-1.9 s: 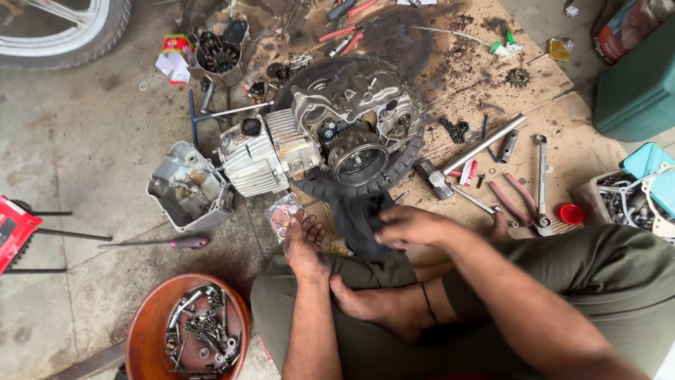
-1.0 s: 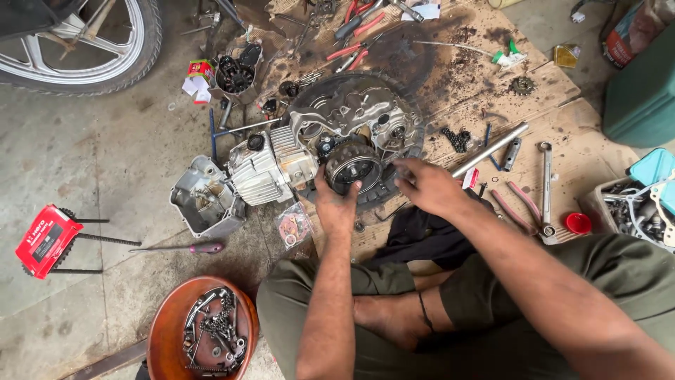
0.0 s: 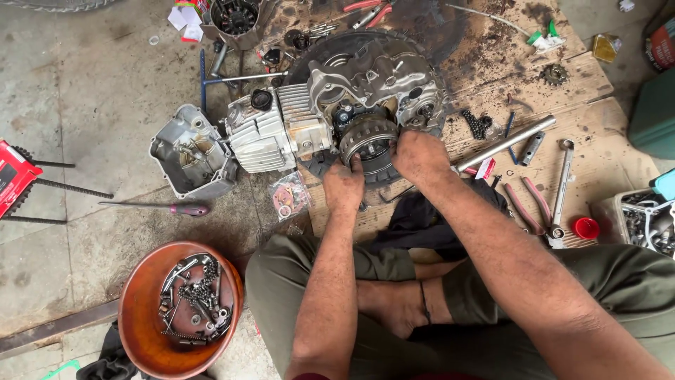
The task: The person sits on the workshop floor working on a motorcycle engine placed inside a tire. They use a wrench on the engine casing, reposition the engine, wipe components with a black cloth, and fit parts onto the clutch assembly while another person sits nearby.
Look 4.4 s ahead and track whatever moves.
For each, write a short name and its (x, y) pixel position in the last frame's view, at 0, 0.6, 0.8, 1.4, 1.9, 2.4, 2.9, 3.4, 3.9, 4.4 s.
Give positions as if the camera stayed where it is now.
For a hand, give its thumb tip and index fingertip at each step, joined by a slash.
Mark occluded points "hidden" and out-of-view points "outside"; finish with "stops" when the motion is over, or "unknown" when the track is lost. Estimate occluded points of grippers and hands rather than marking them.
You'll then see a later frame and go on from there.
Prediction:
round metal clutch assembly: (369, 142) (372, 143) (372, 144) (374, 145) (385, 183) (415, 207) (452, 209) (590, 127) (561, 146) (554, 153)
left hand: (357, 154)/(351, 163) (364, 159)/(356, 153) (365, 159)/(361, 157) (363, 161)/(351, 157) (377, 203)/(356, 177) (386, 223)/(387, 186) (412, 225)/(405, 186) (415, 228)/(415, 185) (417, 229)/(418, 189) (417, 237)/(419, 199)
right hand: (395, 149)/(411, 149) (394, 146)/(408, 140) (400, 149)/(408, 140) (401, 152)/(409, 143) (415, 189)/(417, 165) (455, 209)/(433, 191) (472, 192)/(460, 183) (619, 112)/(607, 110) (586, 130)/(582, 132) (576, 138)/(581, 145)

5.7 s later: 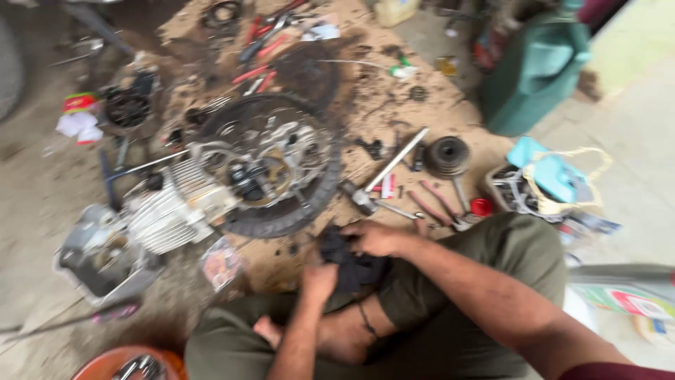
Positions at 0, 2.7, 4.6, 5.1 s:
black cloth: (351, 259) hidden (337, 231) (337, 231)
silver starter motor with cable: hidden (448, 10) (421, 9) (402, 18)
right hand: (350, 251)/(341, 237) (442, 51)/(447, 58) (428, 59)/(431, 35) (428, 109)/(412, 78)

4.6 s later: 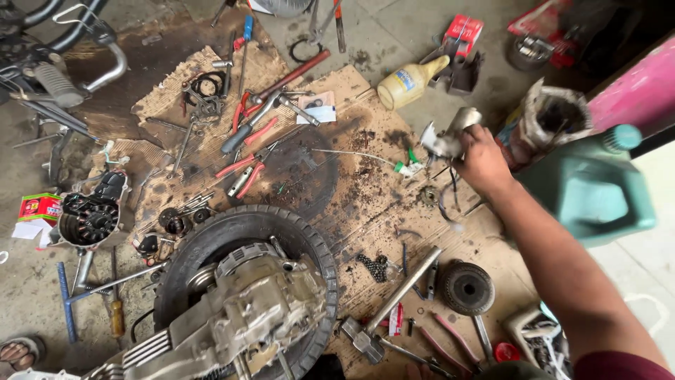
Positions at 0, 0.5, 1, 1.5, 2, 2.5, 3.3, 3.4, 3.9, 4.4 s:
silver starter motor with cable: (454, 135) (450, 278) outside outside outside outside (190, 263) (193, 263) (196, 267) (193, 277)
right hand: (452, 163)/(458, 133) (470, 325)/(448, 283) outside outside outside outside/(319, 372) (170, 265)/(180, 223) (174, 266)/(182, 234) (165, 274)/(183, 215) (167, 281)/(182, 226)

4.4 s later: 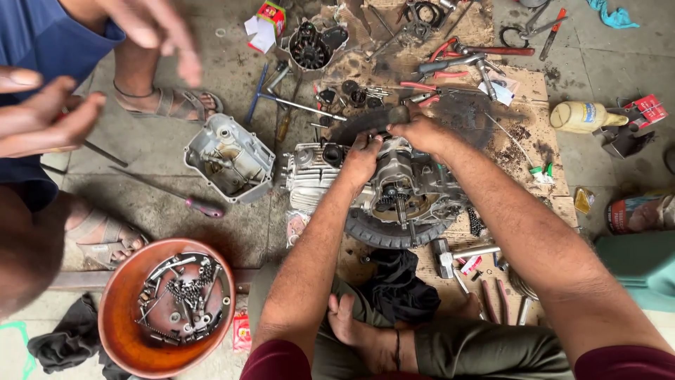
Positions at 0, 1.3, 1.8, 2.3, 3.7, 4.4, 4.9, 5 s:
left hand: (379, 138)/(377, 133) (376, 149)/(383, 150) (375, 151)/(378, 141) (379, 148)/(379, 131) (375, 152)/(377, 136) (398, 141)/(389, 135) (396, 143)/(373, 128) (397, 144)/(372, 128)
right hand: (388, 132)/(407, 104) (375, 145)/(398, 113) (379, 145)/(395, 116) (374, 147)/(398, 118) (388, 134)/(387, 119) stops

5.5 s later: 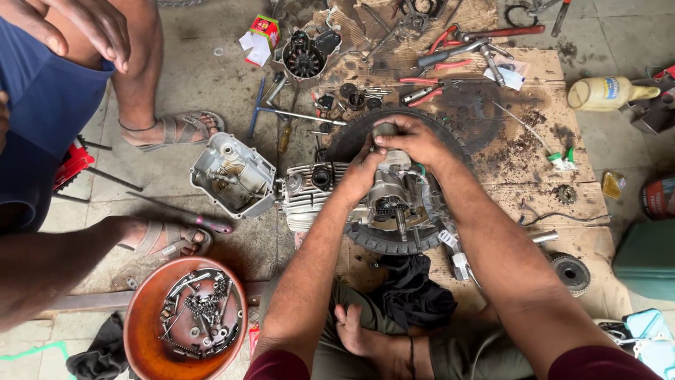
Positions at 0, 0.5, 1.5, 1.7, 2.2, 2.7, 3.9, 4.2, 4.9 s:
left hand: (383, 150)/(373, 134) (385, 149)/(367, 135) (383, 156)/(369, 137) (385, 155)/(367, 137) (372, 146)/(368, 136) (367, 145)/(374, 143) (357, 156)/(358, 159) (356, 163)/(354, 163) (353, 165)/(364, 163)

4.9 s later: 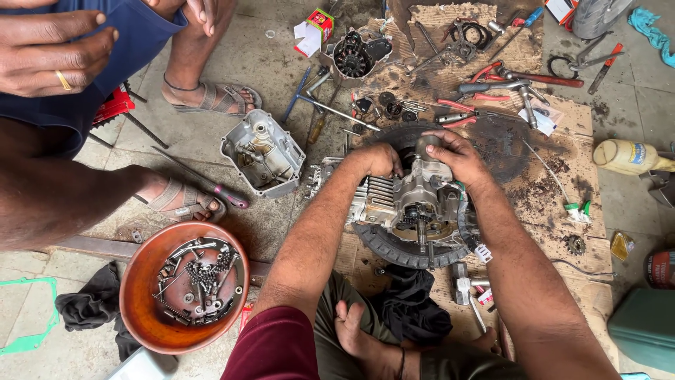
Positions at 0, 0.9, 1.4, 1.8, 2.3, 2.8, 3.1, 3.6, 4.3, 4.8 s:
silver starter motor with cable: (428, 161) (426, 163) (422, 167) (422, 168) (419, 170) (419, 171) (419, 171) (418, 172) (422, 167) (423, 169)
left hand: (390, 174)/(400, 174) (400, 178)/(389, 174) (425, 157)/(401, 160) (416, 159)/(405, 160) (414, 153)/(404, 163) (421, 157)/(400, 154) (420, 169)/(406, 161) (417, 168)/(406, 159) (422, 167)/(416, 153) (422, 168)/(410, 151)
right hand: (427, 148)/(423, 136) (424, 150)/(421, 139) (422, 151)/(419, 139) (420, 152)/(417, 141) (418, 153)/(416, 142) (418, 155)/(415, 142) (433, 156)/(428, 147) (433, 183)/(424, 177) (436, 183)/(425, 168) (437, 182)/(428, 168)

